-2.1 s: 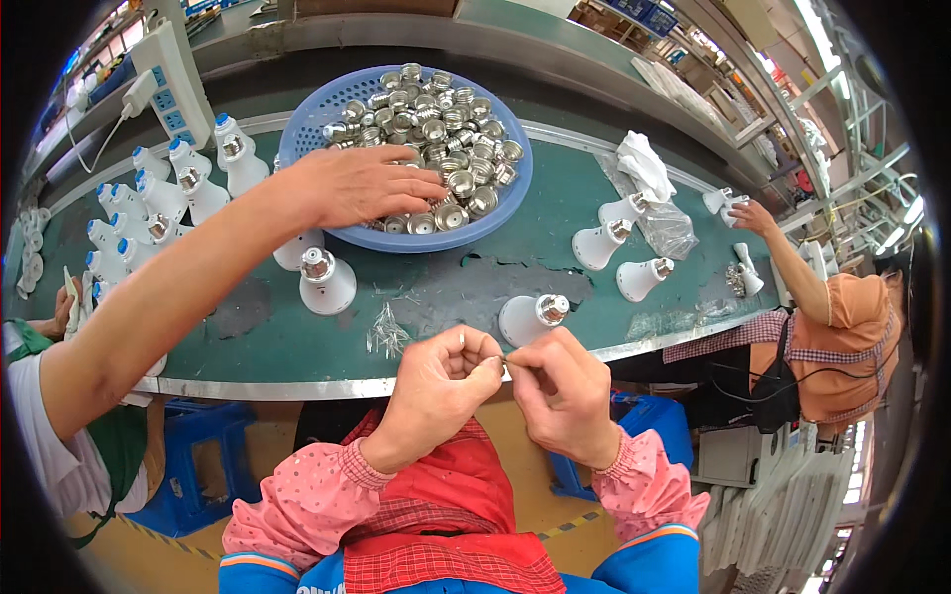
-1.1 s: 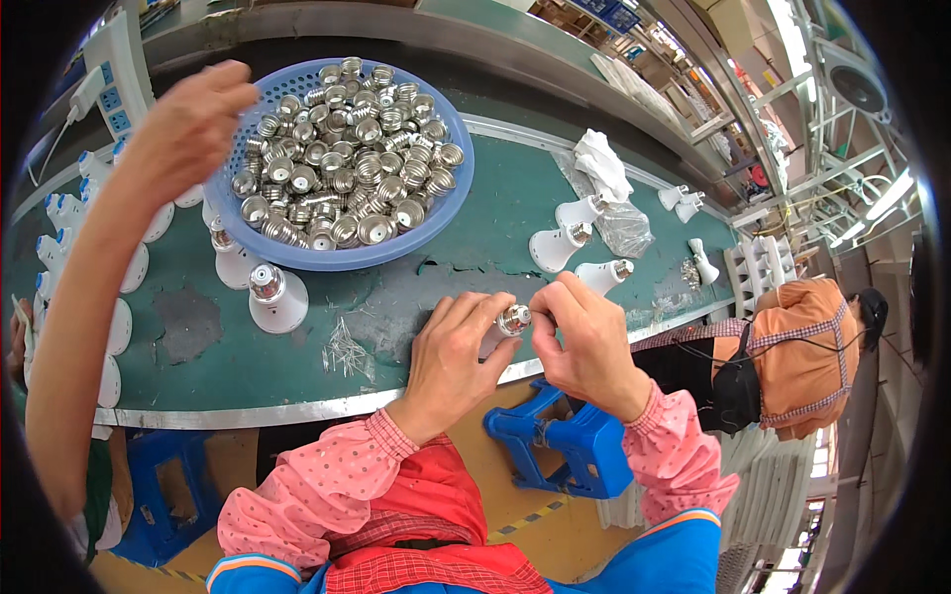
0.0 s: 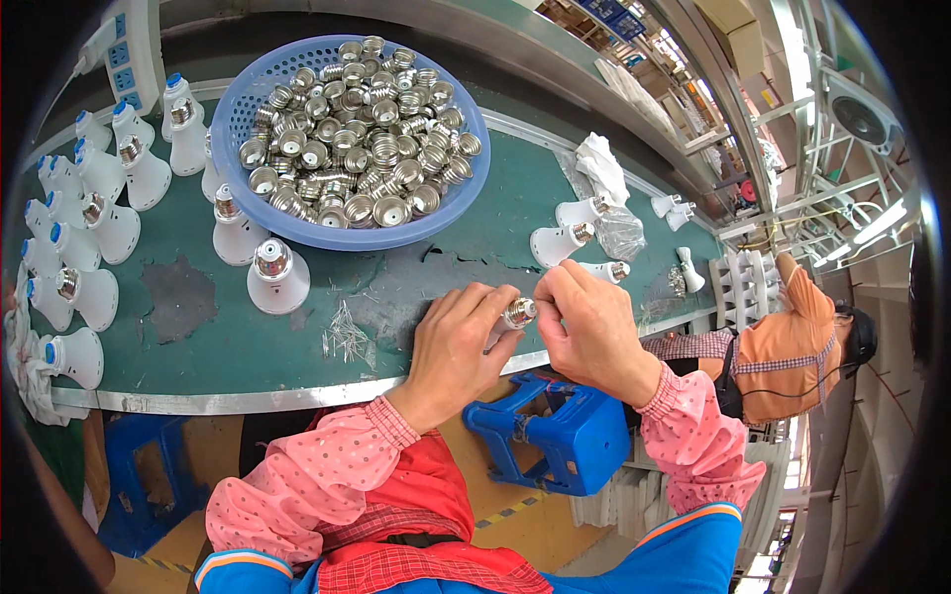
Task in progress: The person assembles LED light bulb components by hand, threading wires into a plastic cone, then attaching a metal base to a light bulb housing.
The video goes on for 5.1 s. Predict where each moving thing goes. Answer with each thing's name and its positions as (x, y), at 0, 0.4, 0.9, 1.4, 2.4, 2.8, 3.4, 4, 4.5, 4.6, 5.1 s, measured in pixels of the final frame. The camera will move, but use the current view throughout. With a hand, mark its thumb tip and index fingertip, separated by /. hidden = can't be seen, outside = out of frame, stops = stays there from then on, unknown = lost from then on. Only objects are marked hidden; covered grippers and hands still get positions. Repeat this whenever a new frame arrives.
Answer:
short thin wire lead: (533, 303) (517, 328) (475, 367) (457, 354) (437, 359) (430, 373) (425, 373) (411, 359) (398, 363) (393, 365) (384, 364)
left hand: (511, 336)/(511, 294) (501, 344)/(500, 325) (456, 369)/(458, 359) (439, 365)/(441, 355) (428, 365)/(421, 349) (416, 378)/(413, 359) (417, 381)/(410, 361) (397, 370)/(410, 367) (383, 373)/(394, 373) (379, 372)/(392, 373) (366, 373)/(372, 372)
right hand: (547, 305)/(552, 297) (534, 329)/(541, 329) (486, 361)/(495, 358) (468, 358)/(472, 355) (447, 358)/(442, 355) (440, 372)/(435, 366) (432, 374)/(430, 371) (420, 355)/(416, 355) (409, 362)/(404, 362) (406, 362)/(402, 363) (391, 361)/(390, 364)

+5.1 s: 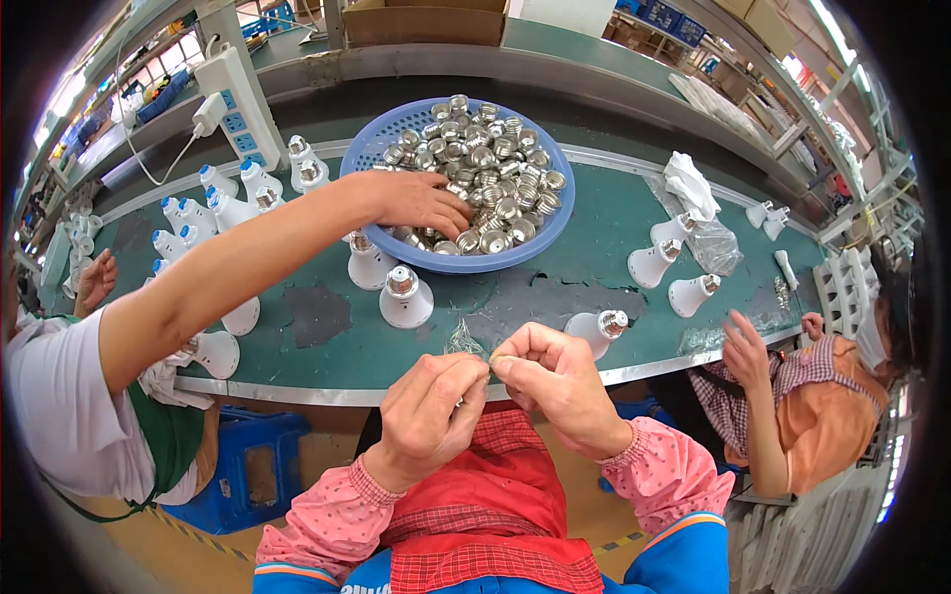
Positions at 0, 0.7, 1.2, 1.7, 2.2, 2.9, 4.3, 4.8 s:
short thin wire lead: (490, 364) (487, 375) (512, 371) (559, 371) (615, 356) (605, 360) hidden hidden
left hand: (476, 372)/(478, 367) (472, 379)/(482, 379) (498, 377)/(504, 377) (543, 378)/(545, 377) (597, 365)/(603, 349) (587, 363)/(594, 355) (493, 337)/(491, 328) (496, 350)/(496, 344)
right hand: (495, 361)/(496, 364) (489, 374)/(490, 376) (518, 372)/(516, 371) (565, 374)/(561, 374) (621, 361)/(617, 362) (612, 366)/(612, 364) (567, 358)/(565, 342) (566, 319)/(566, 308)

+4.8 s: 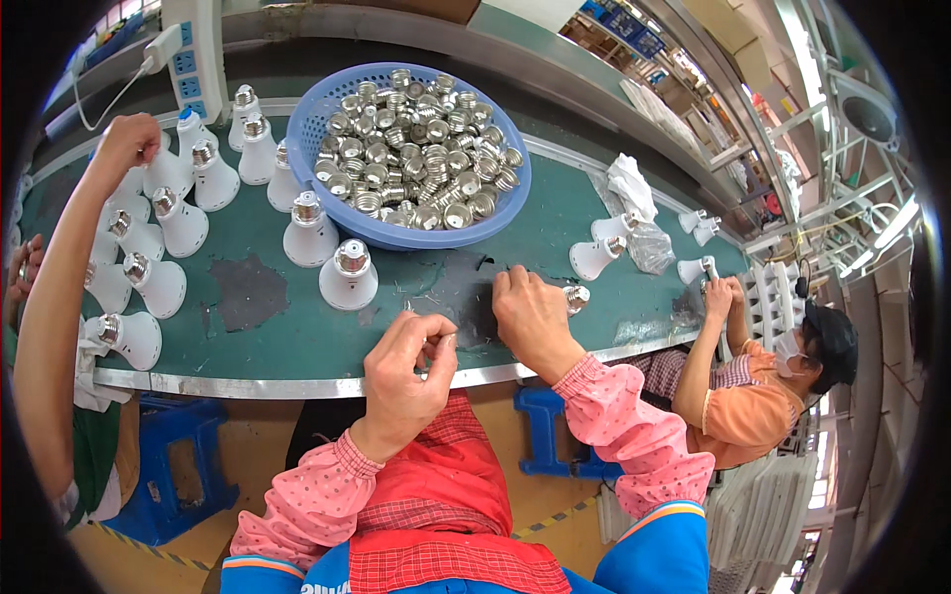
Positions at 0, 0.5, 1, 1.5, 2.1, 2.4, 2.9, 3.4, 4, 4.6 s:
short thin wire lead: hidden hidden hidden (490, 325) (489, 329) (482, 337) (487, 343) (485, 344) (491, 352) (483, 355)
left hand: (446, 336)/(447, 330) (454, 336)/(453, 330) (450, 337)/(451, 329) (481, 335)/(486, 324) (476, 339)/(478, 333) (475, 342)/(469, 337) (479, 351)/(480, 342) (475, 353)/(482, 344) (474, 356)/(487, 352) (467, 362)/(476, 354)
right hand: (507, 305)/(508, 295) (522, 303)/(527, 299) (509, 297)/(515, 295) (498, 316)/(493, 325) (498, 320)/(493, 332) (491, 336)/(486, 338) (491, 337)/(486, 341) (493, 338)/(487, 342) (498, 347)/(495, 351) (489, 351)/(486, 354)

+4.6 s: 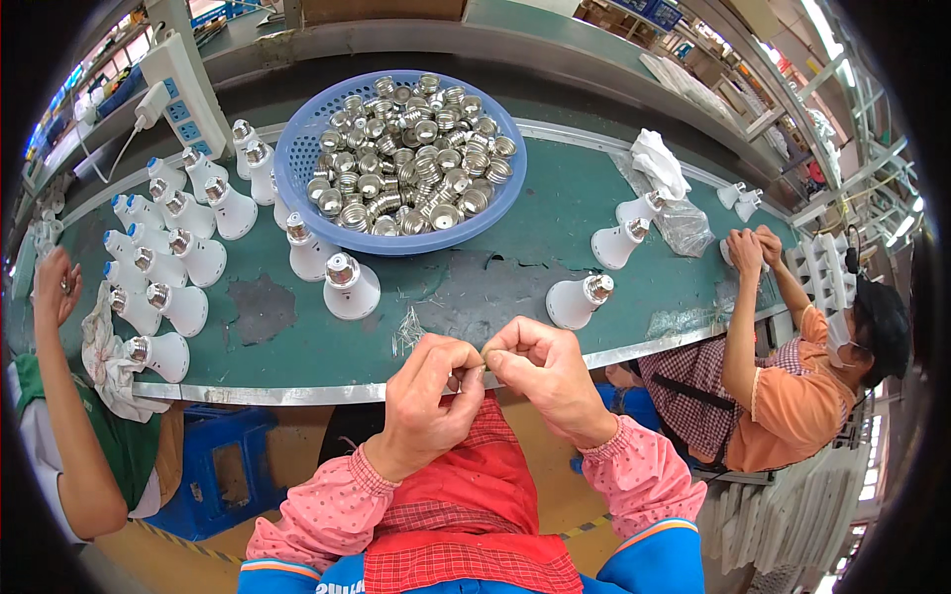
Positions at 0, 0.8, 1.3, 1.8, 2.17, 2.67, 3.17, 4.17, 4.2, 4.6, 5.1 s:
short thin wire lead: (484, 359) (481, 358) (582, 321) (611, 286) (611, 286) (610, 284) (612, 283) (596, 295) (595, 296) (583, 309) (567, 320)
left hand: (470, 368)/(473, 359) (469, 365)/(465, 357) (529, 363)/(521, 333) (587, 323)/(588, 271) (585, 319)/(589, 276) unknown
right hand: (491, 355)/(488, 358) (486, 354)/(485, 352) (580, 326)/(583, 327) (618, 289)/(624, 288) (618, 293)/(623, 287) (621, 290)/(625, 284) (621, 288)/(625, 281) (604, 293)/(605, 302) (603, 294)/(603, 304) (589, 304)/(588, 310) (574, 321)/(576, 321)

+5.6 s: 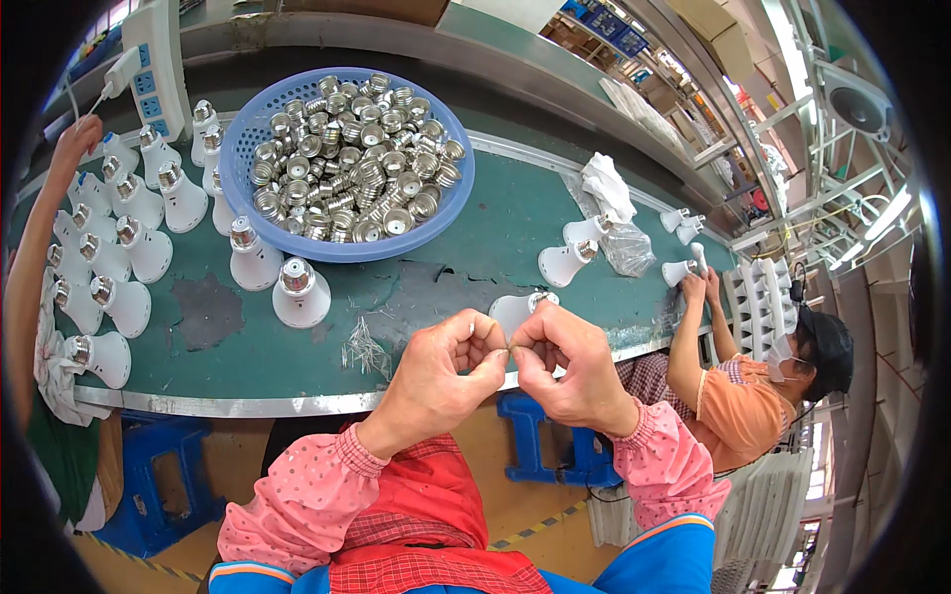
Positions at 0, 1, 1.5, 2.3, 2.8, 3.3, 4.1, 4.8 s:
short thin wire lead: (510, 349) (500, 358) (500, 377) (510, 370) (535, 364) (555, 302) stops
left hand: (504, 358)/(501, 350) (493, 369)/(492, 357) (493, 380)/(493, 375) (506, 372)/(505, 374) (532, 360)/(531, 357) (534, 334)/(529, 289) stops
right hand: (518, 355)/(524, 347) (508, 360)/(513, 357) (511, 373)/(517, 372) (515, 372)/(523, 366) (542, 358)/(550, 358) (559, 307)/(565, 303) (561, 307)/(565, 293) (563, 288)/(554, 292)

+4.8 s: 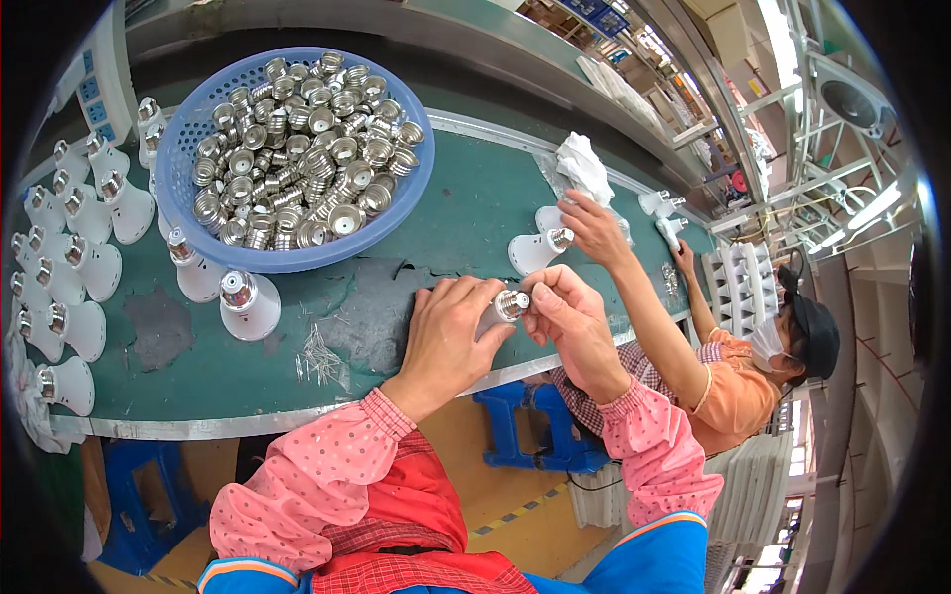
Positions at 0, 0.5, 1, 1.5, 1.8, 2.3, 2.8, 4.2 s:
white LED bulb with metal base: (499, 312) (494, 311) (510, 308) (578, 306) (569, 303) stops
left hand: (503, 331)/(499, 289) (501, 330)/(497, 288) (514, 324)/(514, 286) (557, 331)/(560, 294) (434, 425)/(435, 417) (399, 439)/(395, 429) (356, 360)/(352, 342) (375, 364)/(375, 362)
right hand: (536, 285)/(527, 289) (525, 287)/(524, 286) (561, 308)/(548, 306) (571, 353)/(564, 350) (400, 352)/(395, 343) (380, 323)/(371, 313) (387, 348)/(384, 341) (406, 365)/(410, 360)

